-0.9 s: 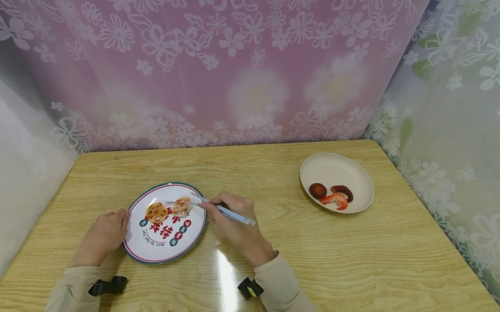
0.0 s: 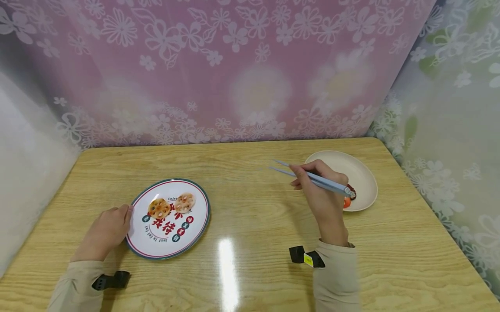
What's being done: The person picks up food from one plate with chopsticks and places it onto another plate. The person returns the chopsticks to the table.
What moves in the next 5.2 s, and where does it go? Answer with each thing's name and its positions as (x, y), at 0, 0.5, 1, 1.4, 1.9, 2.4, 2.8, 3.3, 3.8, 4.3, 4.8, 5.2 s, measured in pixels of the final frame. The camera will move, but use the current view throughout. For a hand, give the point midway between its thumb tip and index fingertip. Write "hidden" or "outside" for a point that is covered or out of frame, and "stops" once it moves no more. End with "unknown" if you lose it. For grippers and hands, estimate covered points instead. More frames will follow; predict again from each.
light blue chopsticks: (312, 178) (330, 179) (352, 181) (367, 185) (388, 192) (393, 195) (388, 194) (390, 194) (391, 195) (392, 195) (389, 193) (388, 192)
dark red octopus tentacle: (352, 191) (352, 191) (352, 191) (352, 191) (352, 191) (352, 191) (347, 186) (346, 183) (346, 182) (346, 180) (343, 178) (342, 177)
right hand: (297, 169) (315, 167) (337, 170) (352, 174) (376, 180) (381, 185) (379, 184) (384, 182) (389, 180) (389, 179) (385, 177) (384, 176)

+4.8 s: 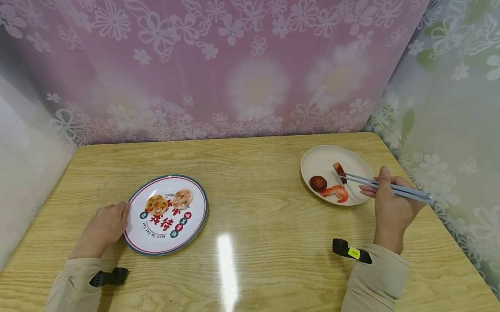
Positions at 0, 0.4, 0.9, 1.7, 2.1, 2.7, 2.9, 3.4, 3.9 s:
light blue chopsticks: (386, 187) (385, 186) (380, 183) (371, 179) (360, 177) (342, 174) (336, 175) (314, 176) (290, 180)
dark red octopus tentacle: (341, 172) (340, 172) (333, 168) (323, 163) (312, 161) (295, 161) (290, 161) (273, 163) (252, 170)
right hand: (382, 172) (381, 170) (375, 168) (364, 164) (351, 161) (330, 161) (322, 162) (301, 165) (275, 173)

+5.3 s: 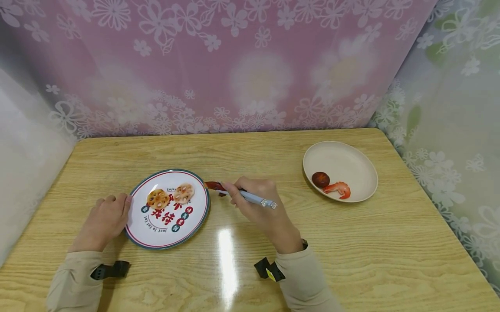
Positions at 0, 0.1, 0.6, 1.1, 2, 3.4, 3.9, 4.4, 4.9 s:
light blue chopsticks: (246, 195) (241, 197) (226, 208) (220, 213) (221, 213) (311, 177) (360, 179) (375, 183) (368, 183)
dark red octopus tentacle: (216, 186) (211, 188) (196, 202) (191, 208) (191, 211) (194, 206) stops
right hand: (233, 195) (230, 197) (214, 210) (205, 214) (204, 218) (292, 170) (343, 168) (359, 173) (353, 175)

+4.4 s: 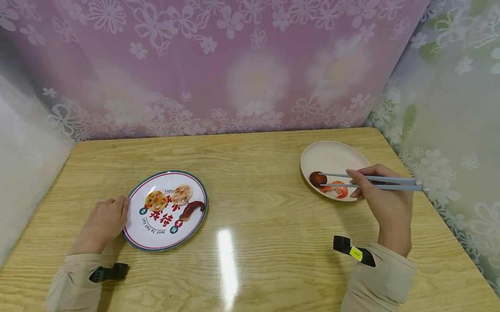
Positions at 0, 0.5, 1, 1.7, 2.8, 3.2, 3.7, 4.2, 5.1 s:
light blue chopsticks: (371, 182) (364, 182) (363, 180) (366, 181) (351, 175) (347, 174) (344, 174) (342, 174) (318, 174)
brown mushroom cap: (318, 179) (318, 179) (322, 174) (322, 176) (301, 167) (296, 167) (294, 167) (291, 167) (272, 169)
right hand: (355, 172) (350, 174) (356, 171) (360, 170) (344, 163) (339, 163) (337, 163) (333, 163) (311, 166)

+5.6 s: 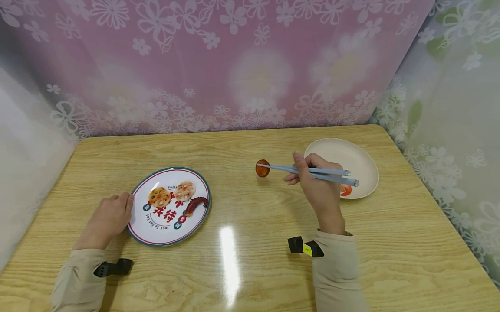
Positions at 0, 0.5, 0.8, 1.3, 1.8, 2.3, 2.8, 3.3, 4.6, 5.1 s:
light blue chopsticks: (308, 172) (285, 176) (268, 182) (243, 194) (217, 212) (205, 225) (187, 245) (184, 249) (284, 177) (328, 172)
brown mushroom cap: (263, 168) (244, 173) (227, 180) (209, 192) (184, 203) (177, 211) (166, 218) (167, 225) stops
right hand: (299, 164) (277, 168) (258, 177) (232, 192) (206, 214) (196, 225) (178, 246) (172, 250) (271, 174) (315, 164)

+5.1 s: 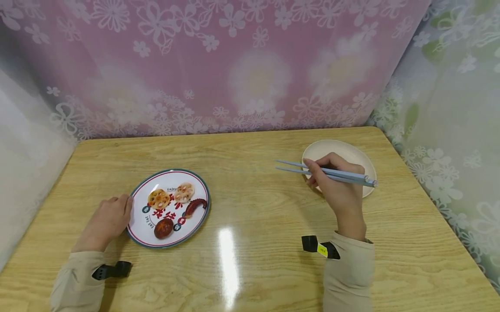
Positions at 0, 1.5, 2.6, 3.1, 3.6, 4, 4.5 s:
light blue chopsticks: (327, 173) (378, 181) (393, 187) (381, 186) (383, 185) stops
orange shrimp: (338, 186) (338, 186) (338, 186) (334, 186) (327, 177) (327, 174) (326, 170)
right hand: (313, 165) (363, 172) (379, 175) (373, 176) (375, 172) (377, 171) (381, 171)

